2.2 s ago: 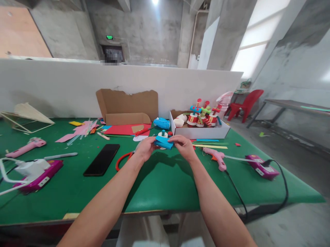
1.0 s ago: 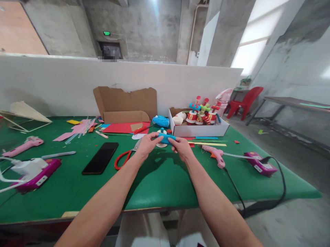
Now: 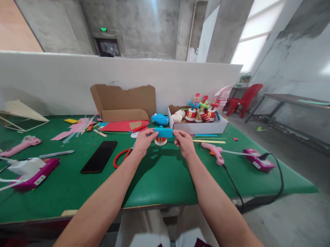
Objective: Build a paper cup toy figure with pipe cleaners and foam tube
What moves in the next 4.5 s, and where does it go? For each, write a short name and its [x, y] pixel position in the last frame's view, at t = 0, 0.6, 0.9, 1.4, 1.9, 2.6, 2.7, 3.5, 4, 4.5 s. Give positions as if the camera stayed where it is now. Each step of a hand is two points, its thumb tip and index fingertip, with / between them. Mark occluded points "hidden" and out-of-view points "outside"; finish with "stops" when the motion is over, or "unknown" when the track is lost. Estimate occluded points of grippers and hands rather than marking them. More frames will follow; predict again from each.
blue foam tube: [163, 132] [165, 133] [164, 131] [164, 130] [167, 134] [170, 136] [170, 136] [169, 138] [166, 139] [165, 139]
right hand: [173, 130]/[171, 133] [171, 132]/[170, 139] [170, 133]/[169, 134] [175, 132]/[172, 132] [171, 133]/[170, 137] [170, 139]/[171, 139] [170, 139]/[171, 139] [170, 140]/[170, 139] [172, 139]/[168, 137] [174, 138]/[167, 135]

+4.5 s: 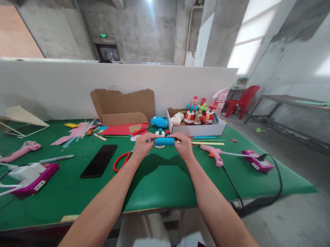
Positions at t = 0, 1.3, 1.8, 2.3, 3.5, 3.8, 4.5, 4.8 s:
blue foam tube: [164, 141] [163, 138] [158, 129] [159, 126] [158, 124] [164, 136] [166, 144] [166, 144]
left hand: [154, 139]/[161, 138] [162, 140]/[159, 139] [156, 130]/[155, 128] [154, 126]/[155, 125] [155, 124]/[156, 122] [163, 137]/[161, 133] [160, 143]/[163, 142] [160, 144]/[162, 142]
right hand: [173, 141]/[166, 137] [160, 142]/[164, 128] [173, 132]/[171, 130] [176, 133]/[173, 135] [174, 133]/[172, 136] [176, 130]/[174, 134] [168, 142]/[170, 143] [170, 142]/[170, 142]

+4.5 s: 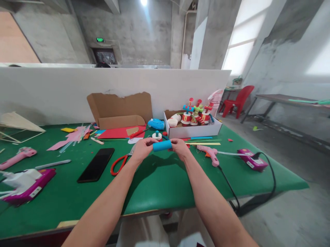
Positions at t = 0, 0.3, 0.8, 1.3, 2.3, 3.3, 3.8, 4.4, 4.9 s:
blue foam tube: [162, 145] [162, 145] [163, 145] [163, 146] [158, 144] [162, 142] [163, 138] [167, 137] [163, 141]
left hand: [156, 145]/[159, 144] [157, 145]/[159, 143] [157, 145]/[159, 142] [155, 147]/[160, 143] [155, 146]/[157, 143] [155, 140]/[153, 140] [152, 135]/[155, 128] [147, 132]/[151, 133] [155, 141]/[154, 141]

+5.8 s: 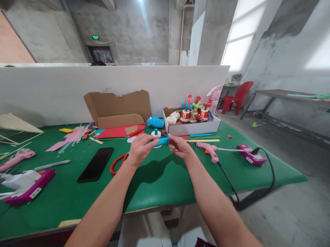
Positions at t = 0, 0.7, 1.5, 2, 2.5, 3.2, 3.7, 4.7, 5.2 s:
blue foam tube: [162, 141] [159, 135] [158, 134] [157, 134] [159, 135] [159, 137] [155, 133] [155, 130] [155, 132]
left hand: [153, 141]/[159, 141] [154, 135]/[150, 143] [153, 137]/[150, 143] [154, 138]/[152, 140] [152, 136]/[153, 139] [154, 137]/[153, 139] [152, 135]/[148, 139] [152, 134]/[149, 140] [150, 137]/[153, 139]
right hand: [168, 134]/[170, 141] [165, 134]/[164, 138] [162, 136]/[165, 143] [161, 137]/[167, 146] [162, 138]/[164, 140] [164, 136]/[166, 136] [162, 136]/[163, 131] [166, 133]/[166, 128] [172, 129]/[172, 132]

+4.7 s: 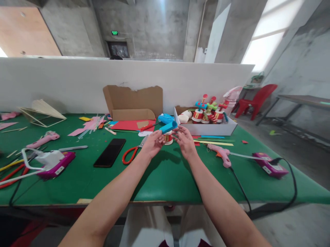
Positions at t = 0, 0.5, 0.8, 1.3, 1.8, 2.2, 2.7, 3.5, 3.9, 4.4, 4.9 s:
blue foam tube: [168, 127] [166, 130] [172, 132] [171, 130] [170, 133] [169, 137] [178, 135] [166, 136] [169, 137] [171, 139] [170, 141]
left hand: [165, 131]/[160, 136] [162, 133]/[164, 136] [169, 139]/[170, 141] [168, 137]/[171, 138] [166, 131]/[162, 135] [169, 133]/[166, 135] [174, 140]/[171, 144] [163, 133]/[160, 133] [163, 134]/[161, 133] [165, 138]/[166, 134] [163, 138]/[164, 137]
right hand: [178, 132]/[179, 127] [185, 128]/[184, 131] [174, 135]/[175, 131] [176, 132]/[175, 129] [180, 132]/[179, 130] [167, 142]/[170, 128] [172, 136]/[172, 133] [179, 130]/[173, 133] [173, 138]/[173, 140] [175, 141]/[175, 141] [175, 144]/[174, 143]

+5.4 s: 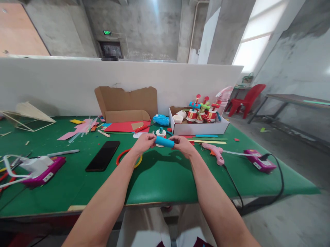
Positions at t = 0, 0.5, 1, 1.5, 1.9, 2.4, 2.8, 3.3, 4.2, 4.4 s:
left hand: [158, 139]/[156, 144] [158, 132]/[156, 133] [160, 139]/[160, 139] [158, 135]/[158, 135] [159, 144]/[159, 144] [157, 144]/[161, 142] [157, 143]/[160, 143] stops
right hand: [172, 147]/[168, 142] [171, 143]/[171, 142] [171, 145]/[171, 144] [174, 147]/[170, 145] [173, 150]/[166, 147] [173, 149]/[168, 149] [171, 150]/[169, 151] [170, 148]/[166, 146] stops

